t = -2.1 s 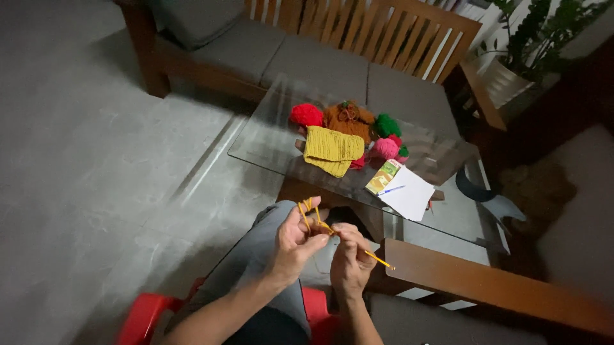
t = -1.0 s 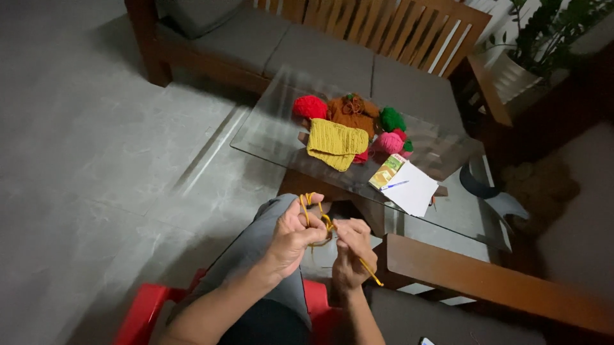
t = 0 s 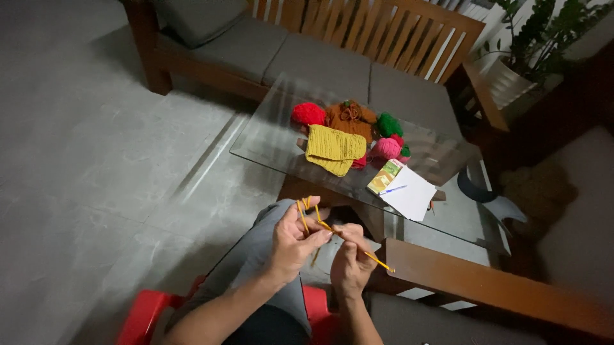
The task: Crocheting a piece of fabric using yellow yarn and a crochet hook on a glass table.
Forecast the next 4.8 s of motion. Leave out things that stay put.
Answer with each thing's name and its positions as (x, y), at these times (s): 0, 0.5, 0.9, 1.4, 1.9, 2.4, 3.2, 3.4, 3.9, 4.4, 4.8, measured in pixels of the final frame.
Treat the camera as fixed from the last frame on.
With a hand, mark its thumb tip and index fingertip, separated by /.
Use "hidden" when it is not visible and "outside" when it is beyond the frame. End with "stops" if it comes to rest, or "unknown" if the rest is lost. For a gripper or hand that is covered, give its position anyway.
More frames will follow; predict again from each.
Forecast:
orange crochet hook: (358, 248) (363, 247) (349, 256) (344, 244) (345, 243) (347, 241) (354, 240) (356, 240) (357, 247) (361, 248) (358, 242)
yellow yarn with small crocheted chain: (319, 222) (321, 224) (328, 224) (327, 222) (326, 221) (315, 216) (314, 216) (314, 216) (315, 220) (316, 223) (331, 227)
left hand: (329, 234)/(319, 200) (326, 234)/(315, 197) (332, 238)/(320, 204) (328, 231)/(315, 197) (325, 231)/(314, 198) (326, 227)/(311, 190) (323, 226)/(309, 190) (320, 224)/(309, 190) (312, 225)/(314, 198) (314, 222)/(313, 198) (331, 234)/(326, 203)
right hand: (348, 243)/(342, 234) (355, 246)/(346, 236) (337, 247)/(337, 236) (336, 242)/(335, 233) (335, 240)/(334, 233) (341, 240)/(339, 231) (349, 238)/(340, 232) (353, 239)/(345, 233) (353, 246)/(345, 240) (358, 247)/(349, 243) (354, 242)/(346, 233)

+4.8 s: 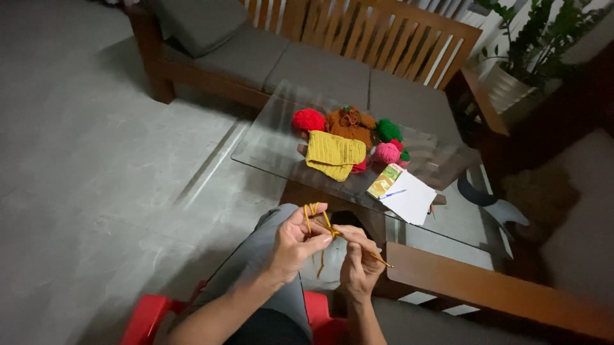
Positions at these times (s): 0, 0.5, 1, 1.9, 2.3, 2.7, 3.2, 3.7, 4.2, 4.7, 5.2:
orange crochet hook: (357, 245) (353, 256) (350, 253) (364, 265) (366, 248) (384, 252) (377, 256) (369, 274) (361, 274) (352, 271) (355, 266)
yellow yarn with small crocheted chain: (331, 231) (329, 230) (323, 228) (321, 235) (341, 246) (369, 255) (362, 260) (335, 241) (328, 241) (330, 236) (327, 242)
left hand: (331, 238)/(325, 207) (332, 240)/(329, 212) (327, 237)/(320, 205) (320, 236)/(317, 210) (323, 241)/(323, 222) (294, 226)/(282, 248) (306, 241)/(310, 255) (345, 253)/(323, 188) (341, 257)/(321, 196) (332, 252)/(305, 191) (332, 250)/(295, 185)
right hand: (353, 245)/(345, 236) (345, 254)/(338, 243) (344, 253)/(338, 243) (362, 267)/(354, 260) (368, 249)/(360, 243) (396, 252)/(386, 249) (390, 255)/(377, 253) (359, 271)/(353, 257) (353, 272)/(347, 261) (343, 259)/(336, 251) (354, 272)/(347, 260)

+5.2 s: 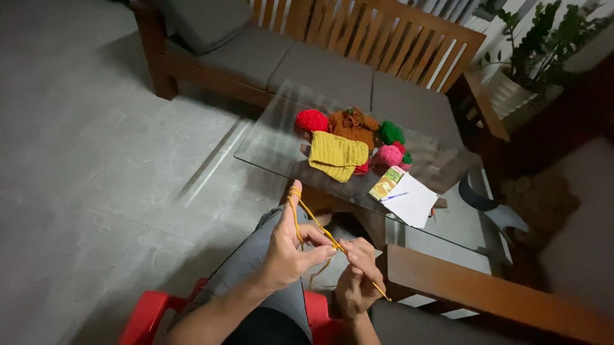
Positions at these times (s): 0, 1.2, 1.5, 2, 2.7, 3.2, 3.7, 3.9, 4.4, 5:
orange crochet hook: (357, 265) (364, 265) (371, 270) (376, 270) (369, 258) (350, 275) (363, 272) (367, 275) (371, 270) (357, 270)
left hand: (334, 249)/(298, 184) (329, 253)/(302, 184) (326, 252)/(306, 186) (323, 253)/(321, 194) (337, 256)/(315, 189) (332, 245)/(305, 187) (325, 248)/(314, 189) (320, 249)/(318, 193) (327, 252)/(318, 193) (325, 247)/(309, 190)
right hand: (356, 271)/(349, 259) (367, 274)/(357, 261) (377, 277)/(365, 267) (385, 274)/(370, 266) (372, 260)/(359, 252) (344, 270)/(335, 253) (364, 276)/(354, 262) (369, 281)/(360, 270) (377, 275)/(365, 267) (352, 272)/(345, 257)

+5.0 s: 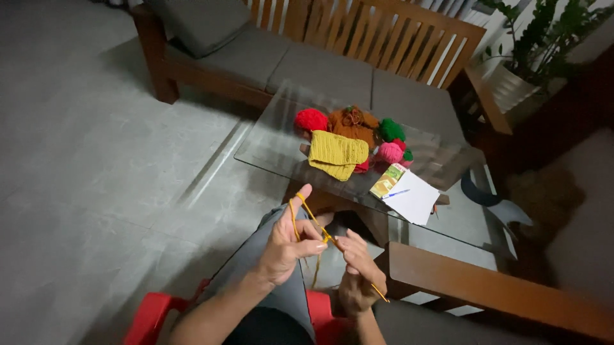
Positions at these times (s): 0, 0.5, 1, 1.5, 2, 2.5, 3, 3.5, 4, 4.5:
orange crochet hook: (357, 267) (366, 271) (359, 259) (360, 260) (367, 265) (368, 259) (352, 273) (367, 267) (366, 260) (352, 270)
left hand: (325, 245)/(308, 188) (314, 244)/(317, 192) (332, 253)/(323, 193) (334, 250)/(321, 193) (324, 245)/(307, 185) (320, 247)/(313, 189) (334, 248)/(308, 190) (317, 243)/(310, 188) (326, 247)/(314, 188) (331, 253)/(316, 192)
right hand: (352, 269)/(344, 255) (369, 274)/(360, 266) (358, 262)/(351, 252) (360, 265)/(351, 254) (365, 269)/(357, 257) (374, 262)/(361, 255) (351, 287)/(338, 252) (368, 269)/(359, 259) (370, 261)/(360, 255) (353, 281)/(340, 263)

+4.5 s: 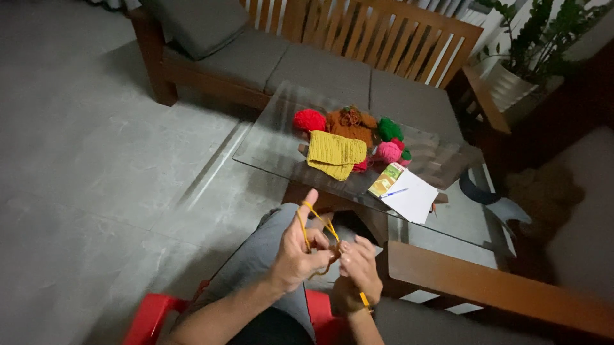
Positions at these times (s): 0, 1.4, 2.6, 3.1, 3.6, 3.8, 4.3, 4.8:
orange crochet hook: (351, 270) (369, 256) (335, 260) (353, 268) (361, 263) (355, 263) (354, 263) (361, 262)
yellow yarn with small crocheted chain: (335, 241) (322, 242) (322, 235) (314, 238) (314, 240) (327, 243) (315, 234) (315, 242)
left hand: (330, 253)/(314, 193) (324, 249)/(315, 192) (323, 246)/(311, 193) (316, 242)/(313, 194) (315, 243)/(317, 199) (328, 245)/(318, 197) (317, 238)/(313, 196) (320, 246)/(322, 221)
right hand: (352, 281)/(338, 263) (370, 256)/(361, 251) (326, 259)/(325, 245) (349, 269)/(339, 256) (363, 267)/(355, 259) (347, 260)/(338, 251) (349, 262)/(342, 252) (362, 262)/(356, 257)

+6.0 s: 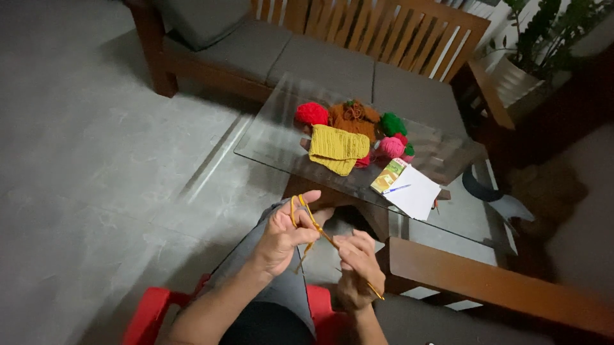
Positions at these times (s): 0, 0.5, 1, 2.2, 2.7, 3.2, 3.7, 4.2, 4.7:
orange crochet hook: (351, 264) (360, 265) (366, 256) (344, 259) (366, 266) (367, 258) (387, 261) (383, 257) (376, 256)
yellow yarn with small crocheted chain: (317, 231) (316, 234) (333, 242) (330, 236) (319, 233) (333, 246) (361, 274) (353, 260) (346, 263)
left hand: (319, 232)/(318, 194) (317, 233)/(322, 207) (328, 247)/(335, 208) (334, 246)/(326, 197) (318, 239)/(324, 210) (336, 256)/(341, 217) (312, 246)/(311, 256) (334, 236)/(327, 171) (307, 222)/(331, 190)
right hand: (346, 266)/(337, 253) (360, 269)/(353, 258) (364, 255)/(356, 248) (343, 271)/(333, 250) (369, 271)/(361, 260) (367, 261)/(359, 253) (407, 258)/(396, 257) (398, 259)/(385, 254) (391, 253)/(377, 252)

